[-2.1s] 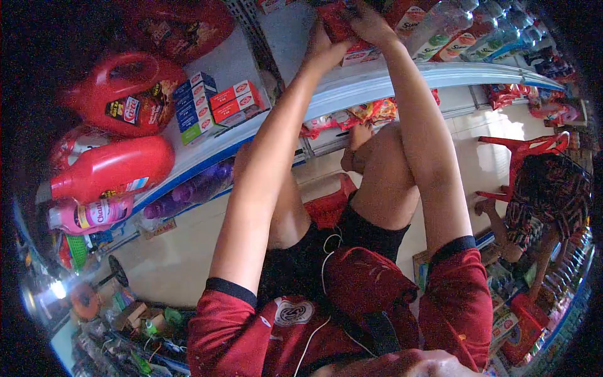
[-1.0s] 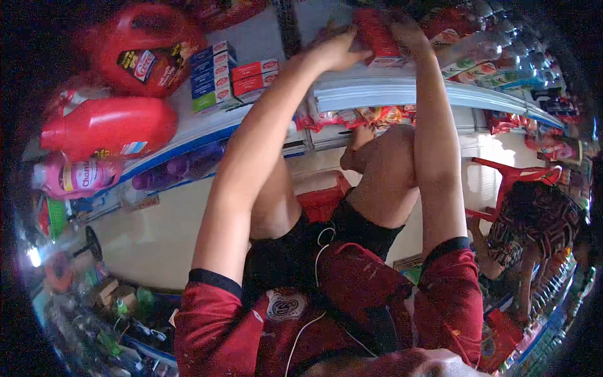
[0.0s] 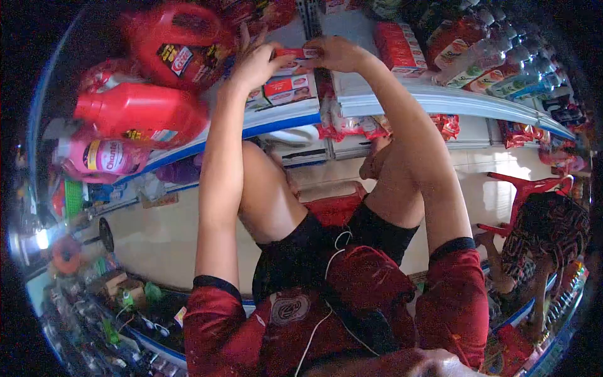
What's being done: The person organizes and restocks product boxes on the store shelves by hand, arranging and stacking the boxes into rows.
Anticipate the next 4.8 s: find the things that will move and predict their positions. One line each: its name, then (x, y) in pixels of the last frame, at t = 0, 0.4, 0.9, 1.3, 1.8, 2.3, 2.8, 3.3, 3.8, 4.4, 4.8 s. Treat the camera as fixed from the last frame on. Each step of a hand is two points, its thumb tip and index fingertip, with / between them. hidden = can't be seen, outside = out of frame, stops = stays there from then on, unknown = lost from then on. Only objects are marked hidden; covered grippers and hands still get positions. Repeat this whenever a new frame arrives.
red soap box: (297, 54) (378, 8) (392, 16) stops
red soap box: (287, 88) (287, 88) (287, 88) (287, 88) (287, 86) (337, 49) (369, 64) stops
blue soap box: (241, 57) (241, 57) (241, 57) (241, 57) (241, 57) (241, 57) (241, 57) (241, 57) (246, 48) (340, 33) (367, 48)
left hand: (283, 52)/(276, 42) (374, 42)/(356, 12) (401, 41)/(381, 13) (389, 48)/(376, 21) (283, 104)/(279, 79) (336, 61)/(330, 49) (362, 73)/(358, 56) (297, 45)/(283, 25) (238, 53)/(228, 42) (330, 43)/(321, 29) (358, 52)/(349, 41)
right hand: (301, 64)/(304, 54) (403, 12)/outside (399, 22)/(401, 14) (393, 23)/(395, 18) (385, 19)/(386, 10) (349, 54)/(344, 38) (376, 31)/(372, 17) (302, 35)/(298, 23) (263, 66)/(263, 45) (354, 38)/(353, 23) (377, 55)/(372, 46)

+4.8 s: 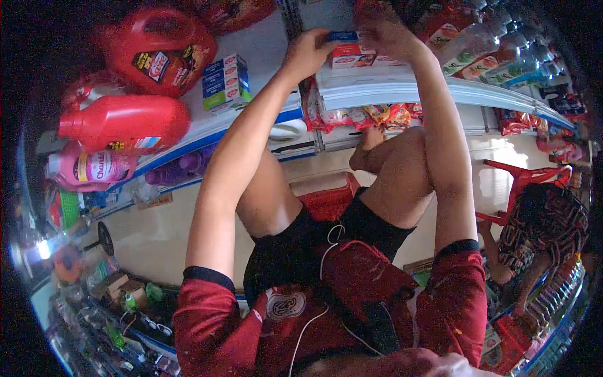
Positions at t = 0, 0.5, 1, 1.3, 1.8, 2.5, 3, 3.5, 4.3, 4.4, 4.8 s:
blue soap box: (220, 65) (220, 65) (221, 61) (241, 43) (335, 21) (334, 26) stops
blue soap box: (220, 75) (220, 75) (220, 75) (220, 75) (220, 75) (220, 75) (219, 68) (293, 10) (328, 21) stops
left hand: (339, 42)/(329, 31) (303, 34)/(293, 18) (214, 60)/(207, 53) (242, 40)/(231, 27) (329, 32)/(321, 19) (267, 45)/(258, 26) (217, 74)/(212, 61) (294, 24)/(277, 6) (302, 49)/(292, 27) (267, 60)/(255, 46) (222, 78)/(220, 79)
right hand: (359, 44)/(354, 35) (327, 22)/(321, 11) (233, 70)/(231, 52) (255, 51)/(256, 35) (347, 25)/(343, 10) (298, 29)/(292, 20) (238, 74)/(236, 61) (317, 15)/outside (333, 20)/(337, 15) (328, 23)/(336, 16) (247, 77)/(236, 68)

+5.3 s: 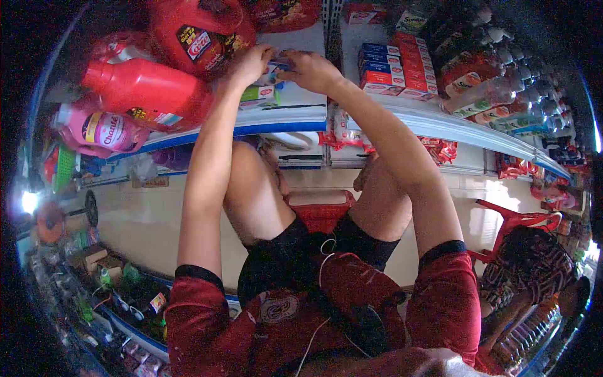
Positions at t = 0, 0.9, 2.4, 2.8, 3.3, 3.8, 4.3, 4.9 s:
blue soap box: (278, 66) (384, 33) (376, 41) stops
green soap box: (257, 95) (257, 95) (257, 95) (260, 91) (351, 20) (374, 27) (376, 33) (378, 32)
left hand: (274, 52)/(272, 51) (386, 57)/(373, 36) (335, 63)/(331, 38) (256, 109)/(254, 93) (333, 33)/(313, 8) (376, 49)/(367, 27) (377, 54)/(370, 35) (379, 54)/(370, 34)
right hand: (281, 75)/(282, 57) (399, 41)/(396, 29) (403, 36)/(412, 30) (288, 80)/(286, 60) (372, 24)/(366, 6) (393, 29)/(389, 14) (397, 31)/(391, 23) (409, 37)/(412, 32)

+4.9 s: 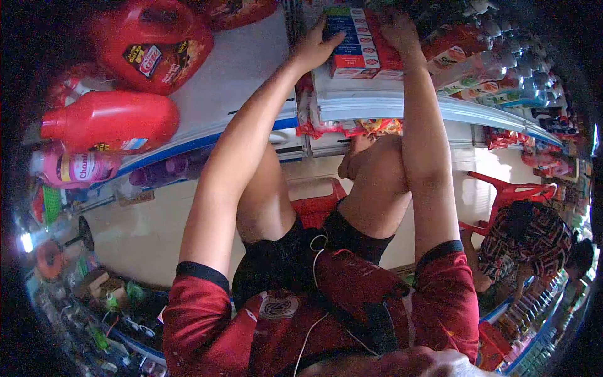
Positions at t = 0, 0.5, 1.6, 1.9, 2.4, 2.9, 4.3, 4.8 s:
green soap box: (344, 12) (344, 12) (343, 9) (343, 8) (321, 1) (216, 74) (226, 100) (207, 110)
left hand: (347, 36)/(335, 14) (329, 54)/(313, 18) (355, 52)/outside (352, 49)/(336, 3) (329, 42)/(310, 6) (219, 82)/(216, 67) (225, 113)/(233, 89) (263, 66)/(250, 34)
right hand: (380, 13)/(383, 7) (380, 17)/(379, 9) (331, 20)/(341, 14) (351, 11)/(359, 5) (336, 12)/outside (230, 77)/(223, 57) (347, 21)/(352, 10) (345, 20)/(346, 13)

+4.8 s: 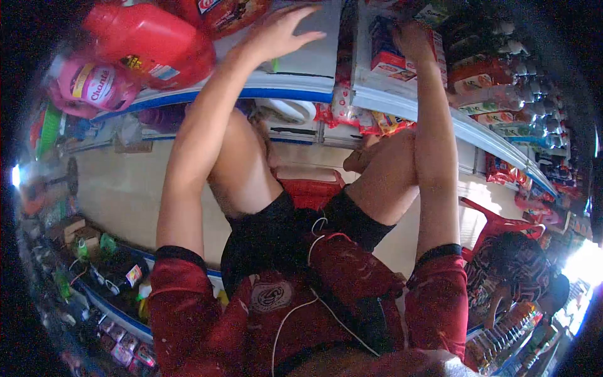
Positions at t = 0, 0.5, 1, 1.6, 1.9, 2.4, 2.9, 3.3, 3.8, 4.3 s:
blue soap box: (383, 31) (383, 31) (383, 31) (383, 31) (383, 31) (383, 31) (383, 31) (383, 31) (395, 33) (407, 36)
blue soap box: (382, 23) (382, 23) (382, 23) (380, 19) (364, 12) (263, 28) (255, 41) (259, 45) (265, 44) (265, 44)
green soap box: (269, 66) (269, 66) (269, 66) (269, 66) (269, 66) (269, 66) (269, 66) (259, 58) stops
left hand: (322, 37)/(318, 7) (350, 41)/(368, 19) (348, 37)/(366, 13) (359, 45)/(374, 21) (346, 40)/(361, 15) (268, 36)/(267, 19) (261, 50)/(257, 37) (261, 68)/(261, 39) (288, 50)/(278, 16) (371, 43)/(392, 24)
right hand: (393, 26)/(395, 20) (387, 31)/(390, 20) (380, 23)/(378, 11) (384, 22)/(390, 9) (375, 17)/(374, 2) (278, 37)/(272, 22) (269, 43)/(262, 33) (293, 27)/(284, 14) (374, 10)/(368, 1) (417, 33)/(415, 22)

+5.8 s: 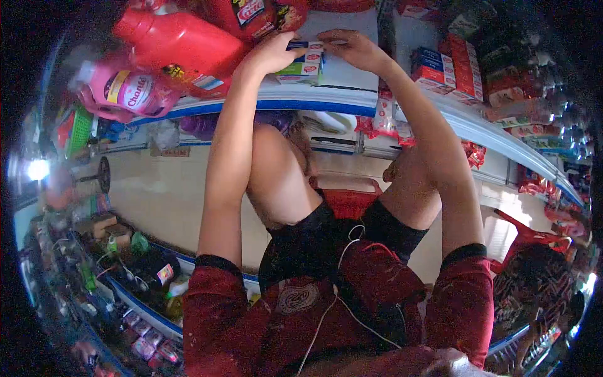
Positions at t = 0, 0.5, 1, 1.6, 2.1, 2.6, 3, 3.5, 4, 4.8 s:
blue soap box: (433, 57) (433, 57) (433, 57) (429, 51) (326, 14) (304, 38) stops
left hand: (309, 50)/(300, 39) (325, 39)/(315, 23) (414, 67)/(432, 51) (403, 72)/(414, 47) (321, 20)/(312, 2) (310, 45)/(298, 23) (311, 47)/(294, 23) (310, 46)/(301, 32) (321, 31)/(309, 14) (401, 79)/(424, 60)
right hand: (324, 48)/(317, 39) (347, 35)/(341, 18) (455, 29)/(448, 21) (437, 55)/(435, 42) (341, 22)/(341, 11) (316, 37)/(315, 27) (326, 45)/(320, 29) (329, 52)/(322, 34) (347, 37)/(343, 20) (442, 64)/(438, 50)

